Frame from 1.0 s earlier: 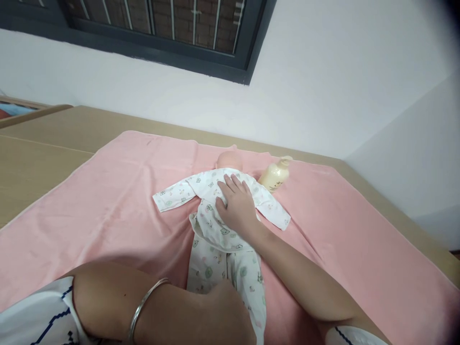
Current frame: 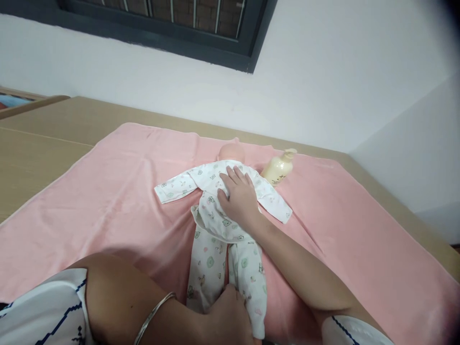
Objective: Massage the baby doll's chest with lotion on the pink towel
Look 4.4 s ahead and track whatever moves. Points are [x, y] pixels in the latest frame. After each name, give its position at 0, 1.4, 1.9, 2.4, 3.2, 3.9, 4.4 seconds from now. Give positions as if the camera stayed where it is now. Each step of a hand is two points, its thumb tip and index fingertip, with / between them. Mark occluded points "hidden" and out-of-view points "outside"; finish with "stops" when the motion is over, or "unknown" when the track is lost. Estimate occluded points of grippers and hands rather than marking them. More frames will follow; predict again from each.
right hand: [221, 188]/[219, 174] [219, 183]/[219, 170] [220, 188]/[219, 177] [250, 164]/[243, 150] [269, 153]/[270, 135] [253, 147]/[257, 122] [287, 157]/[283, 153]

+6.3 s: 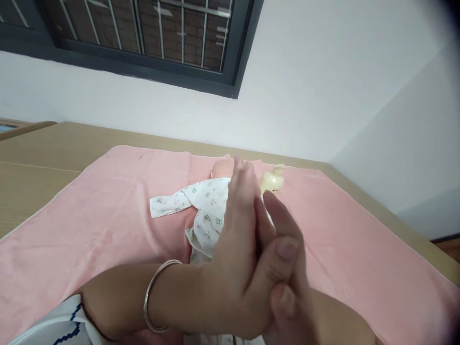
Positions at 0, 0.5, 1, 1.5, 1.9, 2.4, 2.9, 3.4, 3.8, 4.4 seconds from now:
baby doll in white patterned pajamas: [213, 234] [213, 234] [213, 234] [225, 237] [221, 237] [224, 237] [223, 237] [223, 238] [226, 240] [228, 241]

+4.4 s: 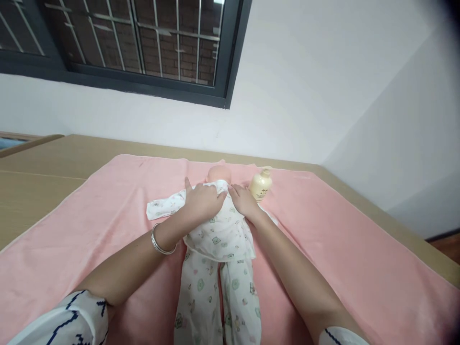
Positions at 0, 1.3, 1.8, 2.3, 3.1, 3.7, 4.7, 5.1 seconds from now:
left hand: [225, 190]/[216, 195] [223, 196]/[218, 201] [222, 200]/[211, 191] [215, 186]/[206, 186] [221, 199]/[213, 190] [217, 206]/[214, 196] [220, 201]/[217, 188] [212, 192]/[216, 188]
right hand: [229, 185]/[227, 188] [227, 189]/[226, 191] [228, 186]/[228, 188] [219, 196]/[221, 188] [228, 187]/[226, 187] [231, 188]/[226, 185] [224, 193]/[225, 183] [212, 214]/[214, 196]

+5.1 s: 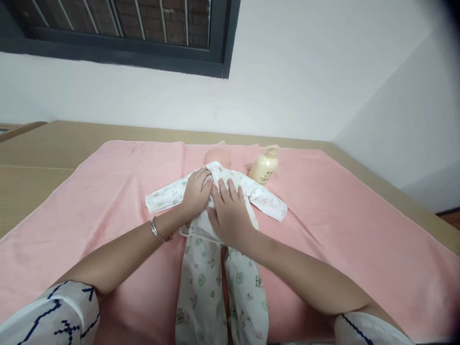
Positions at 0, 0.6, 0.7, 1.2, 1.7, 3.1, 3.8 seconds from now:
left hand: [211, 178]/[216, 173] [213, 177]/[208, 166] [214, 179]/[209, 168] [211, 175]/[209, 171] [212, 176]/[211, 177] [206, 184]/[214, 174] [250, 167]/[252, 158]
right hand: [212, 202]/[213, 183] [217, 195]/[220, 180] [219, 189]/[220, 178] [217, 196]/[217, 181] [219, 199]/[219, 185] [223, 189]/[219, 172] [268, 163]/[271, 140]

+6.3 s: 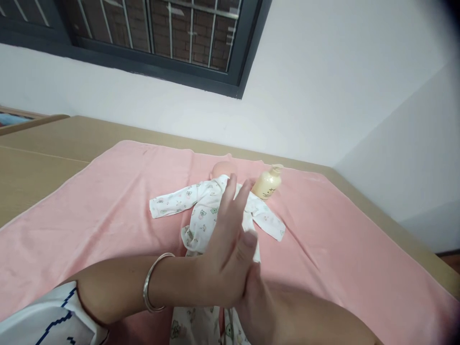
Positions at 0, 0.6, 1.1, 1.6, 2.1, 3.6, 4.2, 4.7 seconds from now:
left hand: [254, 234]/[245, 180] [251, 213]/[247, 181] [211, 179]/[214, 172] [215, 184]/[218, 174] [225, 193]/[229, 184] [216, 187]/[217, 179] [220, 192]/[220, 182] [217, 187]/[216, 181]

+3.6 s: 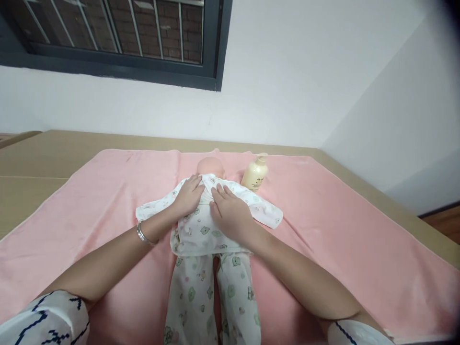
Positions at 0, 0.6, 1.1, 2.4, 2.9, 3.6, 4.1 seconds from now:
left hand: [203, 185]/[205, 177] [207, 189]/[207, 179] [204, 185]/[203, 179] [210, 191]/[207, 182] [211, 194]/[209, 182] [210, 191]/[208, 179] [209, 193]/[211, 184]
right hand: [213, 199]/[213, 186] [217, 195]/[215, 185] [214, 199]/[212, 187] [217, 194]/[219, 181] [220, 189]/[220, 177] [221, 186]/[221, 176] [221, 190]/[217, 183]

